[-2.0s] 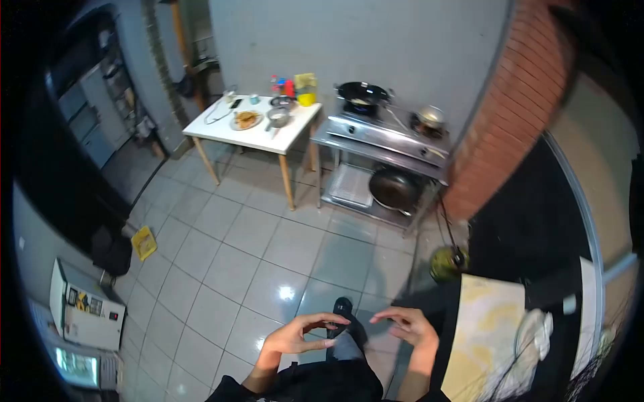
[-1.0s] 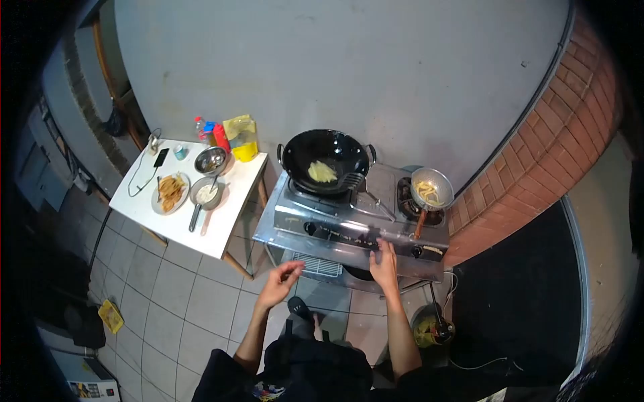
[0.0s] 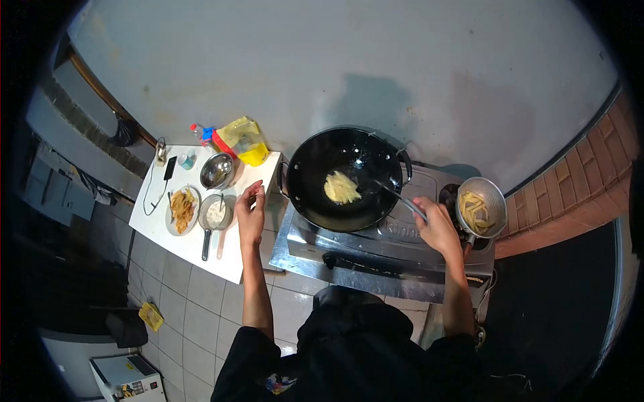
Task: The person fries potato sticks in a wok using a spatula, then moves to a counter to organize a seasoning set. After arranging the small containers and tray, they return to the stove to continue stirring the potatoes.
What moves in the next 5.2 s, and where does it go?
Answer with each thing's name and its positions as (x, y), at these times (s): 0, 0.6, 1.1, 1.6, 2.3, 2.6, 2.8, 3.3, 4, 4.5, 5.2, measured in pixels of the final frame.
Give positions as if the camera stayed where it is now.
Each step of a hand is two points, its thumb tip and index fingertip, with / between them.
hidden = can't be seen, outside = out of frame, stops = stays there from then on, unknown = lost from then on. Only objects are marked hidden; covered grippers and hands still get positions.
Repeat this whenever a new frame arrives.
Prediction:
slotted metal spatula: (387, 188) (385, 164) (349, 162) (360, 162) (354, 171) (370, 165) (372, 164) (365, 166) (369, 165) (364, 164) (384, 173)
bunch of pale potato sticks: (341, 188) (341, 188) (328, 185) (337, 187) stops
left hand: (264, 188)/(263, 181) (274, 186)/(272, 183) (266, 184)/(264, 181) (237, 190)/(237, 186) (266, 190)/(264, 187) (275, 188)/(273, 183) (276, 187)/(274, 182) (274, 189)/(272, 184) (276, 187)/(272, 184) stops
right hand: (418, 213)/(418, 202) (389, 137)/(396, 144) (351, 138)/(359, 144) (365, 139)/(371, 144) (367, 144)/(374, 154) (383, 137)/(389, 147) (378, 141)/(384, 148) (374, 145)/(382, 152) (380, 150)/(385, 154) (378, 144)/(382, 154) (416, 185)/(413, 177)

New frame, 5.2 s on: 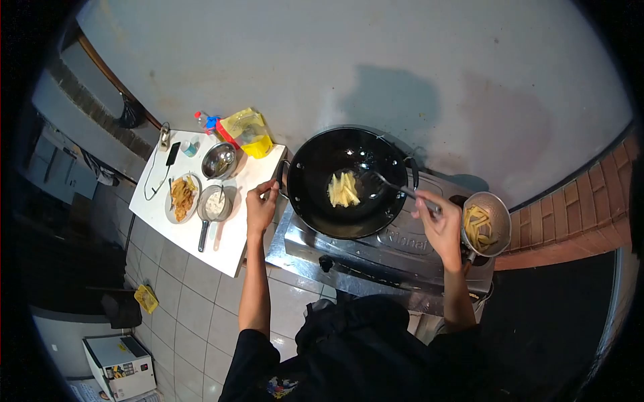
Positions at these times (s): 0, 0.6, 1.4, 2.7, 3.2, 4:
slotted metal spatula: (389, 184) (403, 227) (400, 221) hidden hidden hidden
left hand: (277, 184)/(275, 181) (277, 178)/(272, 177) (264, 216)/(263, 210) outside outside unknown
right hand: (421, 200)/(419, 190) (429, 261)/(434, 249) (425, 253)/(428, 241) outside outside outside

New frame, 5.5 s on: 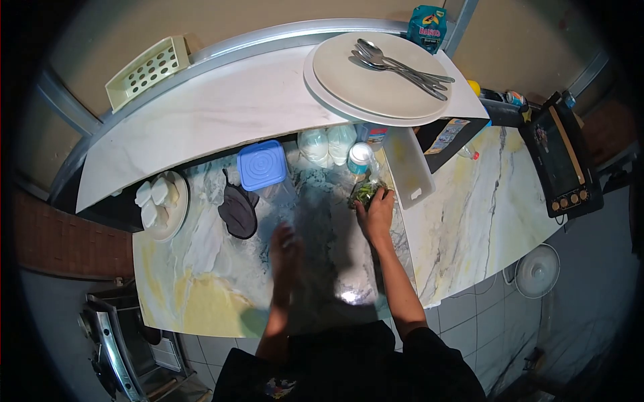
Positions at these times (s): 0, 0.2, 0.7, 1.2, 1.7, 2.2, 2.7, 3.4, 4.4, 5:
tall clear container with blue lid: (266, 172) (266, 172) (274, 170) (322, 167) (332, 153) stops
plastic bag of green chilies: (363, 192) (364, 193) (364, 190) (366, 191) (366, 191) (365, 191) (364, 198) (386, 167) stops
dark gray oven mitt: (238, 211) (238, 211) (238, 211) (238, 211) (238, 211) (238, 211) (238, 211) (238, 211) (248, 200) (298, 182)
left hand: (300, 239)/(286, 221) (272, 219)/(238, 200) (283, 190)/(260, 158) (327, 189)/(309, 153) (336, 174)/(318, 137) (294, 213)/(272, 181) (260, 228)/(258, 217) (278, 235)/(279, 222) (251, 217)/(243, 206) (305, 195)/(298, 183)
right hand: (358, 203)/(380, 189) (358, 202)/(378, 191) (359, 201)/(379, 190) (358, 200)/(379, 190) (357, 200)/(378, 190) (363, 201)/(382, 188) (367, 192)/(384, 177) (382, 168)/(389, 169) (334, 244)/(336, 239) (339, 240)/(338, 238)

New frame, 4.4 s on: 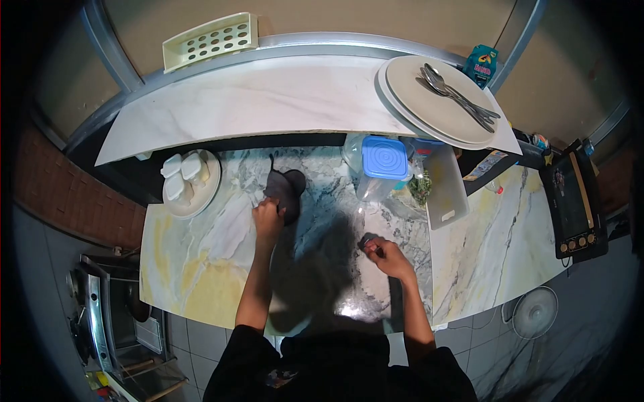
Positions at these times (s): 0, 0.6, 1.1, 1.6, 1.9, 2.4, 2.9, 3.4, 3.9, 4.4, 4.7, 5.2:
dark gray oven mitt: (284, 194) (338, 186) (277, 161) (299, 167) (329, 167) (244, 188) (352, 236) (378, 256) (420, 264) (444, 267) (339, 271) (300, 265)
left hand: (283, 212)/(277, 199) (342, 201)/(336, 187) (283, 165)/(275, 163) (295, 169)/(295, 167) (330, 178)/(326, 174) (246, 200)/(242, 200) (355, 259)/(349, 250) (358, 279)/(360, 269) (380, 298)/(383, 287) (378, 308)/(379, 298) (329, 318)/(328, 306) (228, 357)/(218, 346)
right hand: (365, 251)/(367, 247) (370, 249)/(368, 246) (375, 256)/(374, 253) (374, 257)/(375, 253) (363, 241)/(365, 230) (346, 254)/(348, 236) (374, 267)/(377, 252) (363, 280)/(365, 260) (421, 288)/(419, 272) (433, 274)/(446, 266) (334, 300)/(335, 281) (270, 329)/(262, 322)

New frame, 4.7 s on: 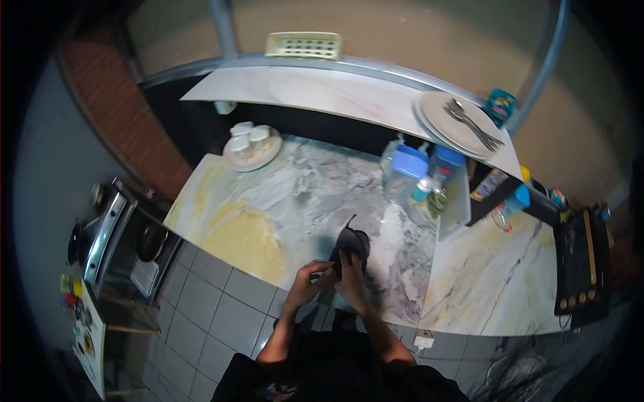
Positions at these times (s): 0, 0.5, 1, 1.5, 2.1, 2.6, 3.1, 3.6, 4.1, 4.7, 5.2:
dark gray oven mitt: (350, 251) (321, 231) stops
cream perforated seasoning tray: (304, 45) (304, 45) (304, 45) (304, 45) (304, 45) (304, 45) (304, 46) (313, 38) (302, 86) (295, 88) (270, 75)
left hand: (330, 274)/(333, 263) (226, 282)/(222, 269) (193, 287)/(192, 271) (159, 249)/(164, 245) (179, 190)/(185, 189) (197, 187)/(204, 187) (215, 190)/(222, 190) (215, 191)/(222, 189) (220, 189)/(228, 189) (231, 194)/(239, 193) (232, 192)/(240, 191)
right hand: (339, 269)/(345, 252) (276, 265)/(273, 258) (209, 283)/(206, 278) (167, 233)/(166, 231) (212, 136)/(214, 136) (292, 69)/(312, 59) (302, 50)/(312, 53) (316, 43)/(320, 45) (316, 50)/(323, 51) (299, 78)/(313, 78) (279, 74)/(289, 67)

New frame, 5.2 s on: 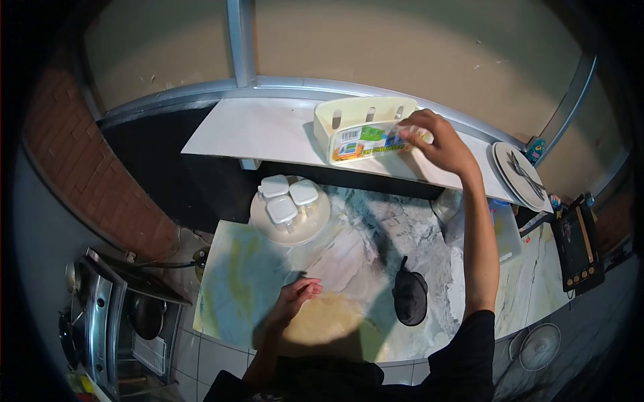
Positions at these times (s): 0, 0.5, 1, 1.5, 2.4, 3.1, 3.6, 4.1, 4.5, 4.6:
cream perforated seasoning tray: (370, 130) (356, 112) (349, 115) (361, 150) (341, 275) (342, 273) (337, 276) (350, 257) stops
small clear seasoning container with white lid: (282, 212) (282, 212) (282, 212) (283, 210) (299, 241) (297, 262) (277, 255) (271, 256) (289, 265) (293, 268)
left hand: (312, 287)/(319, 282) (303, 285)/(308, 277) (275, 241)/(267, 225) (293, 230)/(279, 202) (302, 262)/(285, 224) (297, 284)/(288, 242) (274, 266)/(263, 240) (266, 264)/(257, 240) (292, 279)/(280, 245) (297, 283)/(285, 248)
right hand: (403, 136)/(405, 124) (380, 119)/(390, 92) (377, 122)/(377, 107) (416, 176)/(419, 167) (357, 303)/(365, 286) (353, 291)/(356, 281) (378, 275)/(384, 263) (386, 282)/(389, 269) (392, 290)/(392, 276) (388, 292)/(392, 276)

